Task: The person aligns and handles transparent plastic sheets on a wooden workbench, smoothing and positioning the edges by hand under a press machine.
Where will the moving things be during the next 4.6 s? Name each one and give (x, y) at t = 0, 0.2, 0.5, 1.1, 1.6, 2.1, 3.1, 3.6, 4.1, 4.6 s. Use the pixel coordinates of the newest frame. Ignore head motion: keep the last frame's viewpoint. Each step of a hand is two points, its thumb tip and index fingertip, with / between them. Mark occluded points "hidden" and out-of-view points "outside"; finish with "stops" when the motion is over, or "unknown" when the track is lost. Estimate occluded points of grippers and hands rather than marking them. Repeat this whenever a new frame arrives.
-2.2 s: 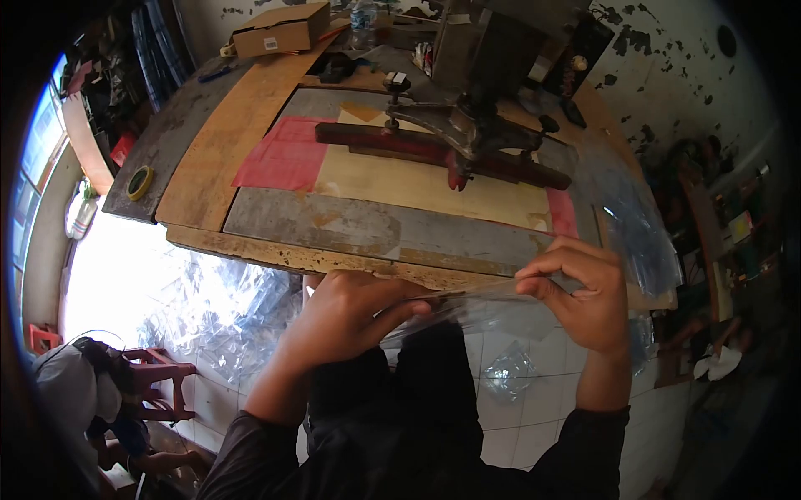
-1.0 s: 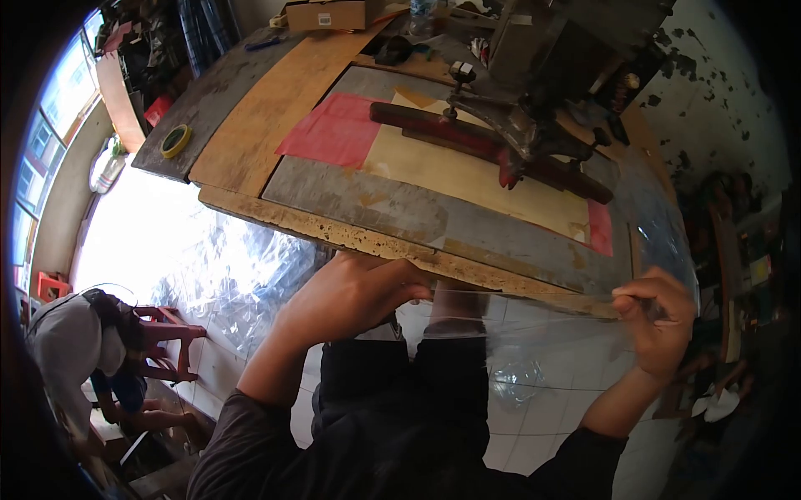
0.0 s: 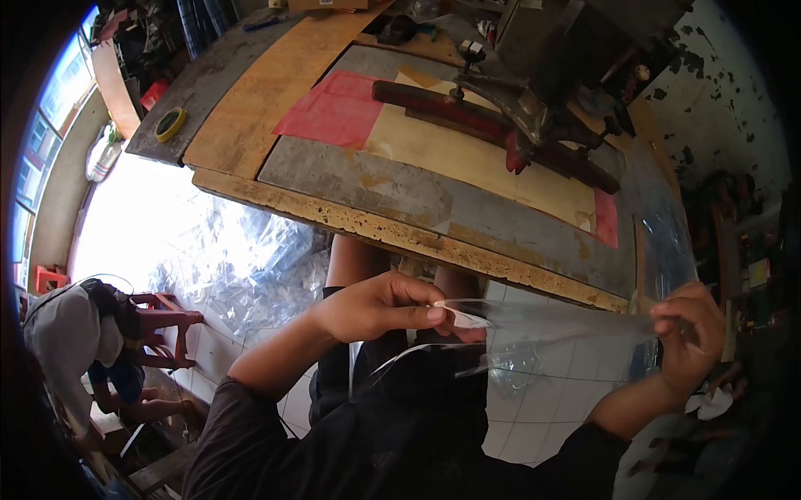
transparent plastic sheet: (519, 341) (497, 355) (509, 349) (509, 367) (521, 378) (510, 365) (490, 236) (488, 239) (486, 267) (491, 271)
left hand: (440, 312)/(457, 331) (440, 329)/(459, 343) (496, 353)/(506, 342) (518, 355)/(523, 339) (483, 319)/(479, 298) (436, 293)/(438, 252) (422, 175)/(419, 150) (396, 172)/(402, 167) (363, 201)/(371, 182) (364, 214)/(366, 175)
right hand: (645, 327)/(661, 305) (619, 344)/(622, 321) (525, 357)/(547, 313) (523, 355)/(543, 325) (595, 360)/(606, 343) (659, 282)/(648, 278) (574, 222)/(578, 216) (575, 253)/(566, 255) (593, 259)/(589, 254) (618, 249)/(606, 242)

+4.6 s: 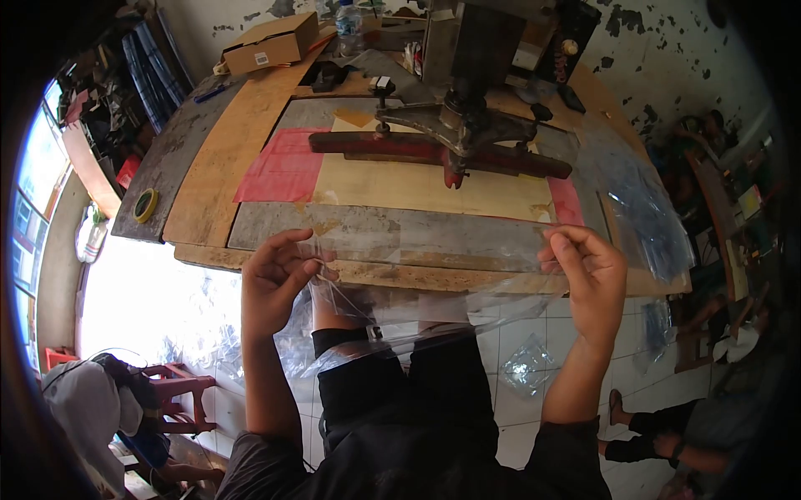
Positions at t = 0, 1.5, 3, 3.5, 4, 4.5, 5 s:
transparent plastic sheet: (428, 290) (436, 273) (434, 274) (410, 280) (413, 306) (417, 303) (420, 293)
left hand: (310, 263)/(306, 228) (336, 245)/(332, 205) (320, 253)/(318, 221) (291, 253)/(288, 226) (285, 254)/(281, 228) stops
right hand: (557, 237)/(546, 232) (571, 202)/(557, 208) (561, 215)/(552, 218) (529, 250)/(530, 223) (532, 266)/(531, 259) (549, 237)/(545, 234) (552, 235)/(546, 227)

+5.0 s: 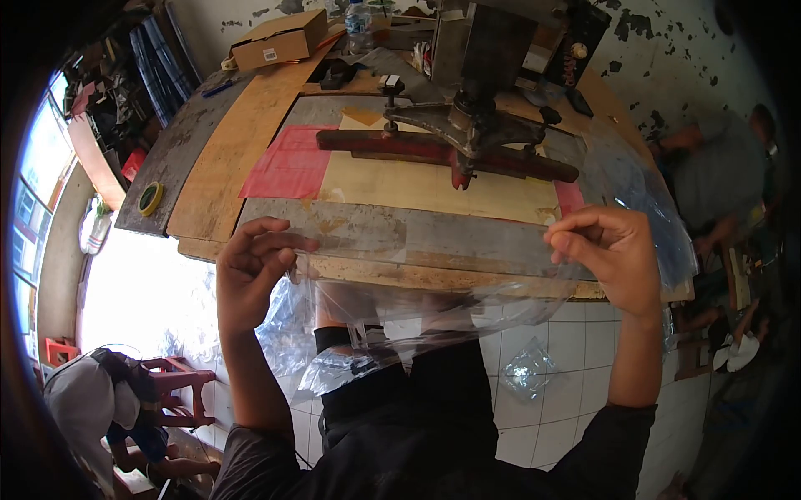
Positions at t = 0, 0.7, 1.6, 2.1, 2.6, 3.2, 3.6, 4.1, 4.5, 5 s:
transparent plastic sheet: (425, 294) (424, 302) (440, 287) (451, 273) (450, 267) (459, 257) (456, 257) (457, 249) (464, 240) (465, 233)
left hand: (288, 253)/(283, 221) (296, 256)/(292, 224) (336, 236)/(340, 211) (361, 203)/(356, 182) (373, 182)/(378, 164) (378, 190)/(383, 182) (390, 205)/(387, 182) (389, 211)/(387, 181) (398, 199)/(396, 171) (402, 197)/(401, 167)
right hand: (559, 239)/(554, 230) (558, 241)/(558, 228) (564, 228)/(566, 219) (549, 206)/(553, 199) (517, 191)/(522, 187) (520, 191)/(523, 186) (524, 202)/(523, 195) (524, 212)/(523, 199) (527, 203)/(526, 190) (530, 200)/(530, 187)

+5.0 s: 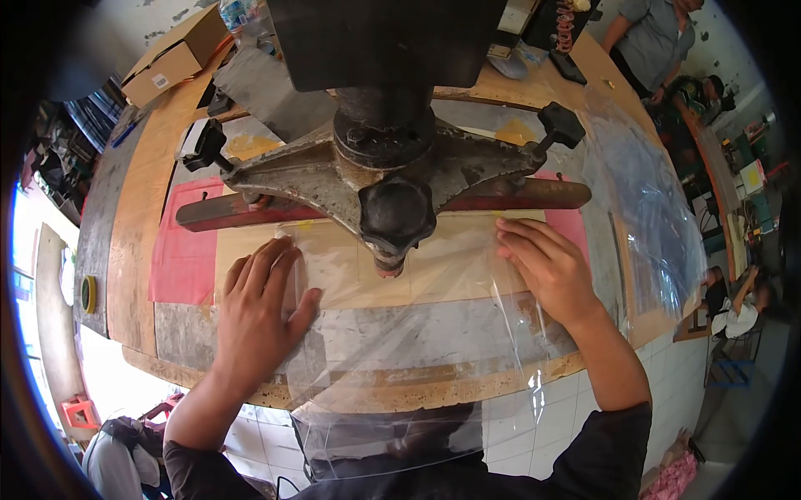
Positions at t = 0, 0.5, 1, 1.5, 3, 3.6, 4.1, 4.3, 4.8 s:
transparent plastic sheet: (403, 344) (402, 342) (392, 338) (389, 337) (389, 340) (383, 340) (390, 340) stops
left hand: (308, 294)/(295, 250) (310, 291)/(295, 251) (310, 293)/(289, 252) (307, 293)/(289, 249) (296, 292)/(291, 252) stops

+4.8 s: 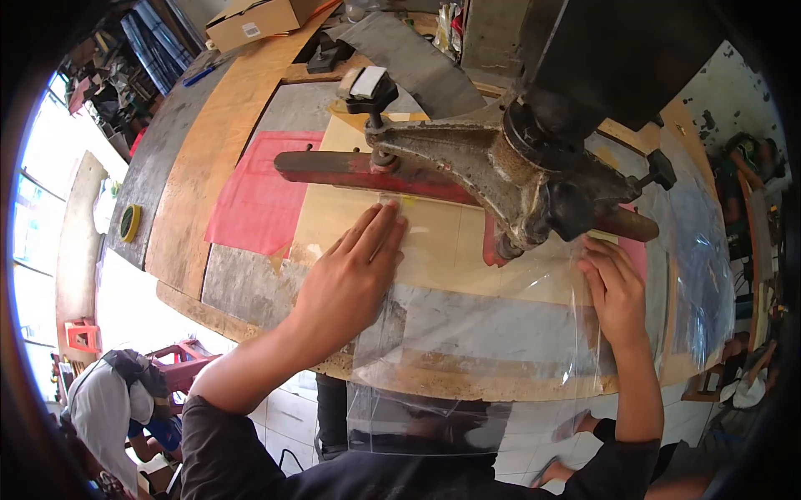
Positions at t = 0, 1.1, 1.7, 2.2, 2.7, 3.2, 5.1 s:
transparent plastic sheet: (473, 327) (472, 349) (471, 357) (471, 358) (479, 364) (480, 368) (480, 346)
left hand: (390, 260)/(400, 222) (371, 318)/(372, 288) (363, 323)/(364, 305) stops
right hand: (586, 267)/(590, 254) (596, 334)/(601, 308) (607, 340)/(612, 326) (607, 339)/(612, 328) (609, 341)/(614, 332) (615, 343)/(617, 338) (616, 345)/(618, 344)

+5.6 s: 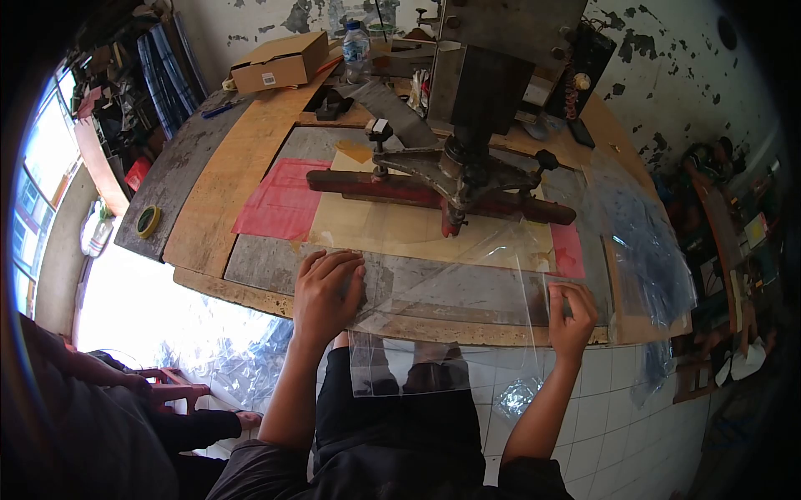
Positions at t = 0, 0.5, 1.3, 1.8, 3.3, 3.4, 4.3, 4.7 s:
transparent plastic sheet: (448, 304) (448, 302) (444, 298) (448, 295) (432, 310) (431, 312) (427, 315) (438, 314)
left hand: (359, 270)/(360, 263) (359, 270)/(359, 263) (371, 275)/(364, 242) (372, 278)/(365, 252) (341, 265)/(347, 267) (339, 266)/(345, 269) (337, 267)/(338, 277) (335, 275)/(307, 240)
right hand: (554, 289)/(556, 289) (554, 289)/(555, 289) (542, 283)/(550, 268) (531, 263)/(541, 252) (543, 308)/(543, 292) (542, 306)/(542, 292) (537, 298)/(535, 282) (541, 304)/(540, 289)

